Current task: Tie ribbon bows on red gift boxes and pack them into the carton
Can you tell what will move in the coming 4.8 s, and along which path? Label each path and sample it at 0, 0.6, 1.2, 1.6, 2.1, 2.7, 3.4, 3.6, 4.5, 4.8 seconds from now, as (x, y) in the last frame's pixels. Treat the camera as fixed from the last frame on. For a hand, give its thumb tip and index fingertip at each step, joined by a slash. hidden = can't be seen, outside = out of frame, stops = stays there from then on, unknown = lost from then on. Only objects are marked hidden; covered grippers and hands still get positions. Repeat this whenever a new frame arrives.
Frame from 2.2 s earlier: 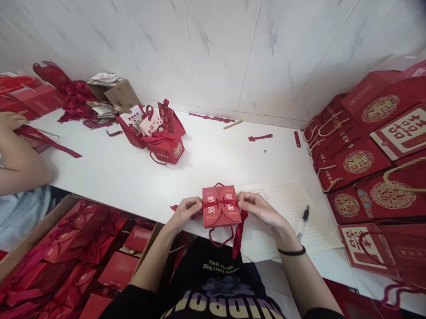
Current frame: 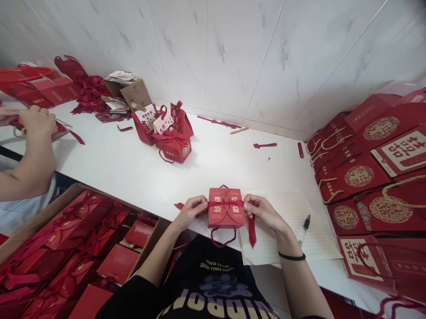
red satin ribbon: (227, 204) (227, 203) (227, 203) (227, 203) (227, 204) (227, 204) (227, 204) (226, 203) (223, 196) (220, 197)
left hand: (209, 203)/(202, 210) (208, 203)/(201, 210) (209, 203)/(202, 210) (210, 202)/(203, 210) (211, 202)/(202, 210) (211, 202)/(203, 210) (211, 202)/(204, 211) (211, 202)/(202, 210) (217, 198)/(209, 206) (209, 204)/(217, 198)
right hand: (242, 204)/(247, 210) (242, 203)/(247, 209) (242, 204)/(246, 210) (241, 204)/(245, 210) (240, 204)/(244, 210) (240, 203)/(244, 210) (240, 203)/(245, 209) (240, 204)/(245, 209) (229, 194)/(227, 197) (228, 193)/(222, 193)

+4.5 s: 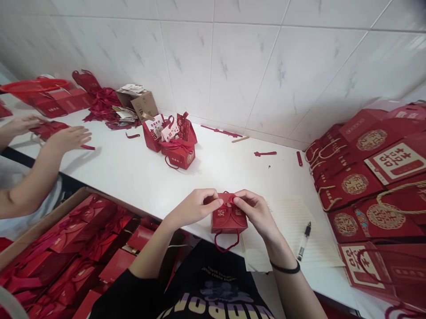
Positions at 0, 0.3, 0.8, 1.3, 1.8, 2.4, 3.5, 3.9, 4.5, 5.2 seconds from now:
red satin ribbon: (228, 199) (225, 201) (225, 196) (227, 201) (226, 199) (227, 201) (230, 204) stops
left hand: (222, 201)/(214, 210) (214, 208)/(222, 202) (221, 199)/(223, 202) (228, 192)/(231, 200) (222, 197)/(225, 197) (231, 207)/(234, 203) (224, 197)/(231, 207) (217, 198)/(222, 208) (223, 209)/(225, 212) (216, 206)/(214, 214)
right hand: (233, 198)/(231, 202) (232, 197)/(227, 197) (229, 198)/(225, 195) (230, 203)/(226, 206) (229, 201)/(237, 204) (231, 200)/(237, 203) (240, 207)/(234, 210) (250, 209)/(243, 213) (240, 210)/(251, 228) (241, 210)/(246, 220)

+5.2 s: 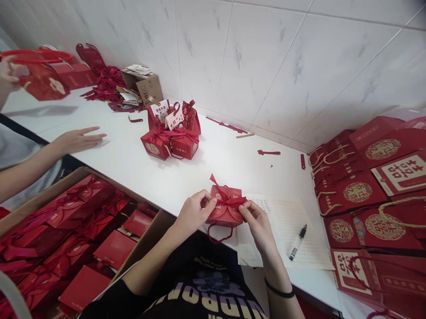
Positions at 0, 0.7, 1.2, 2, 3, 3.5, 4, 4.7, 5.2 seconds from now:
red gift box: (226, 206) (226, 206) (227, 206) (231, 209) (207, 203) (211, 202) (214, 203) stops
red satin ribbon: (227, 201) (227, 200) (228, 200) (237, 195) (213, 197) (214, 198) (216, 200) (215, 203) (218, 201)
left hand: (215, 199)/(211, 206) (213, 197)/(206, 206) (212, 197)/(206, 205) (231, 200)/(234, 199) (196, 191)/(209, 193) (210, 195)/(210, 196) (213, 197)/(212, 201) stops
right hand: (240, 205)/(243, 215) (247, 205)/(250, 217) (252, 204)/(251, 214) (239, 181)/(240, 188) (230, 211)/(231, 218) (215, 220)/(214, 227) (206, 229)/(208, 238) (217, 232)/(213, 241) (227, 216)/(229, 227)

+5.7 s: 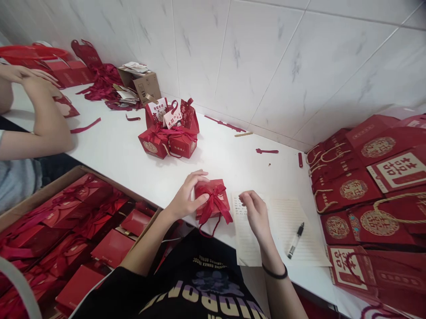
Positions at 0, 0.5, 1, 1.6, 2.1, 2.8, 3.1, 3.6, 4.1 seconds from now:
left hand: (208, 195)/(210, 185) (200, 189)/(198, 194) (199, 193)/(200, 194) (214, 194)/(216, 192) (215, 195)/(216, 196) (215, 195)/(216, 197) (215, 192)/(215, 189) (204, 186)/(201, 194) (204, 187)/(201, 194)
right hand: (244, 194)/(240, 202) (224, 186)/(225, 194) (232, 191)/(234, 199) (204, 229)/(202, 215) (205, 227)/(198, 226) (234, 218)/(242, 231) (243, 187)/(240, 189) (226, 185)/(228, 191) (233, 188)/(237, 197)

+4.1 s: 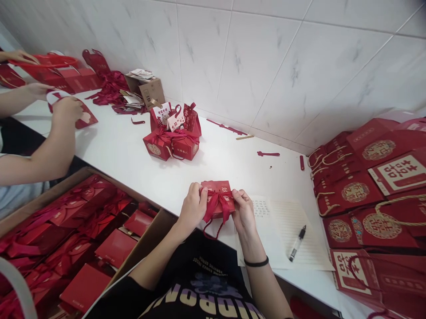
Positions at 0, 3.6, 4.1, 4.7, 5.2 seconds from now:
red gift box: (217, 198) (106, 203) hidden hidden hidden
black and clear pen: (298, 243) (265, 226) (292, 235) (306, 239) (299, 209)
left hand: (205, 187)/(202, 195) (114, 210)/(102, 190) unknown
right hand: (233, 189)/(237, 198) (263, 223)/(264, 218) (292, 226)/(284, 217) (293, 216)/(297, 219) (277, 198)/(282, 204)

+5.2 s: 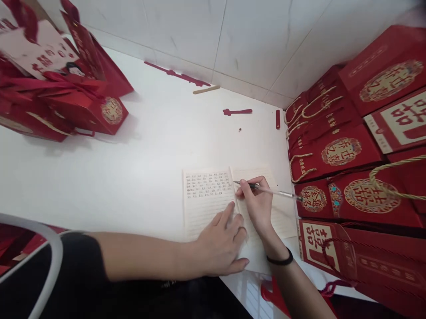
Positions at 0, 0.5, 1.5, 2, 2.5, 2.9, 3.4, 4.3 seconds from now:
left hand: (248, 261)/(242, 229) (243, 251)/(242, 218) (242, 251)/(242, 222) stops
right hand: (241, 178)/(248, 184) (236, 178)/(243, 190) (236, 184)/(244, 197) (235, 184)/(242, 197) (237, 184)/(244, 197) (239, 184)/(246, 197) (239, 184)/(246, 197) (242, 185)/(250, 198)

